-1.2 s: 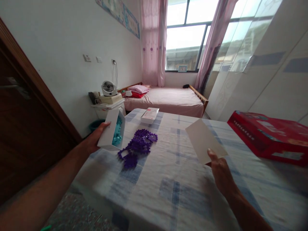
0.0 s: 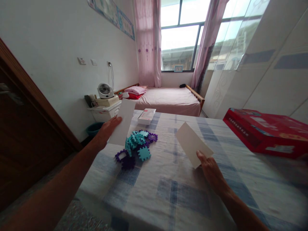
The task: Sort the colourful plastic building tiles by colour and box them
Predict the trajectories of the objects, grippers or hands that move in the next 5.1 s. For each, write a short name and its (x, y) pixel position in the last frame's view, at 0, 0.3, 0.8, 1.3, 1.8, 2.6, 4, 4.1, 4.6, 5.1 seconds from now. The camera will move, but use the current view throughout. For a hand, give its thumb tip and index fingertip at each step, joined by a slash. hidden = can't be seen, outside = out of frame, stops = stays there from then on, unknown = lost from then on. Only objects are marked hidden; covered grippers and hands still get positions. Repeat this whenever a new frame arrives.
small white box base: (122, 123) (118, 116) (145, 131) (174, 145) (181, 155) (160, 119) (170, 119) stops
white printed box lid: (193, 145) (192, 145) (195, 138) (181, 151) (184, 152) (159, 115) (168, 115) stops
left hand: (121, 119)/(124, 122) (113, 114)/(120, 117) (132, 124)/(144, 124) (168, 139)/(179, 142) (170, 143)/(183, 143) (184, 165)/(188, 162) (189, 164)/(186, 161) (189, 164)/(186, 162) (192, 166)/(189, 163) (193, 167)/(191, 165)
right hand: (197, 153)/(194, 156) (196, 154)/(193, 155) (198, 151)/(198, 138) (176, 175)/(176, 149) (191, 155)/(188, 146) (164, 114)/(165, 115) unknown

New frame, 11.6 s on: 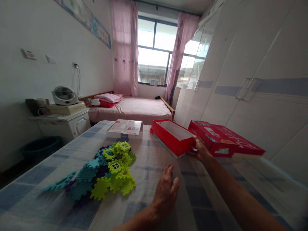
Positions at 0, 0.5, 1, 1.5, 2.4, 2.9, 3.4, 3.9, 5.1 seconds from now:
bright red shoebox base: (173, 136) (160, 131) (161, 132) (161, 132) (159, 131) (157, 130) stops
white shoebox lid with red and teal pattern: (172, 151) (160, 148) (162, 148) (162, 148) (158, 148) stops
dark red shoebox with hinged lid: (211, 138) (211, 138) (211, 138) (211, 138) (211, 138) (211, 138) (211, 138) (212, 137) (219, 184)
left hand: (176, 179)/(172, 167) (174, 179)/(171, 166) (175, 180)/(171, 167) (174, 182)/(171, 168) (170, 176)/(168, 164) (170, 176)/(167, 165) (170, 176)/(166, 165) (171, 177)/(168, 166) (185, 187)/(200, 181)
right hand: (193, 136)/(190, 140) (171, 141)/(169, 140) (215, 142)/(224, 138) (211, 143)/(212, 141) (166, 147)/(170, 141) (182, 143)/(184, 136) (213, 143)/(213, 141) (210, 139)/(212, 139) (206, 174)/(190, 172)

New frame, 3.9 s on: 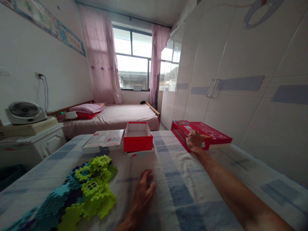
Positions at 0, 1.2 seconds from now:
dark red shoebox with hinged lid: (189, 135) (188, 178)
left hand: (154, 182)/(152, 171) (165, 189)/(178, 180)
right hand: (188, 137)/(190, 136) (182, 172)/(168, 173)

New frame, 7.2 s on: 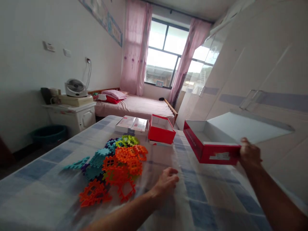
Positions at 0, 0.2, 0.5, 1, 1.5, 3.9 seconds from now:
dark red shoebox with hinged lid: hidden (200, 140) (193, 139) (191, 136) stops

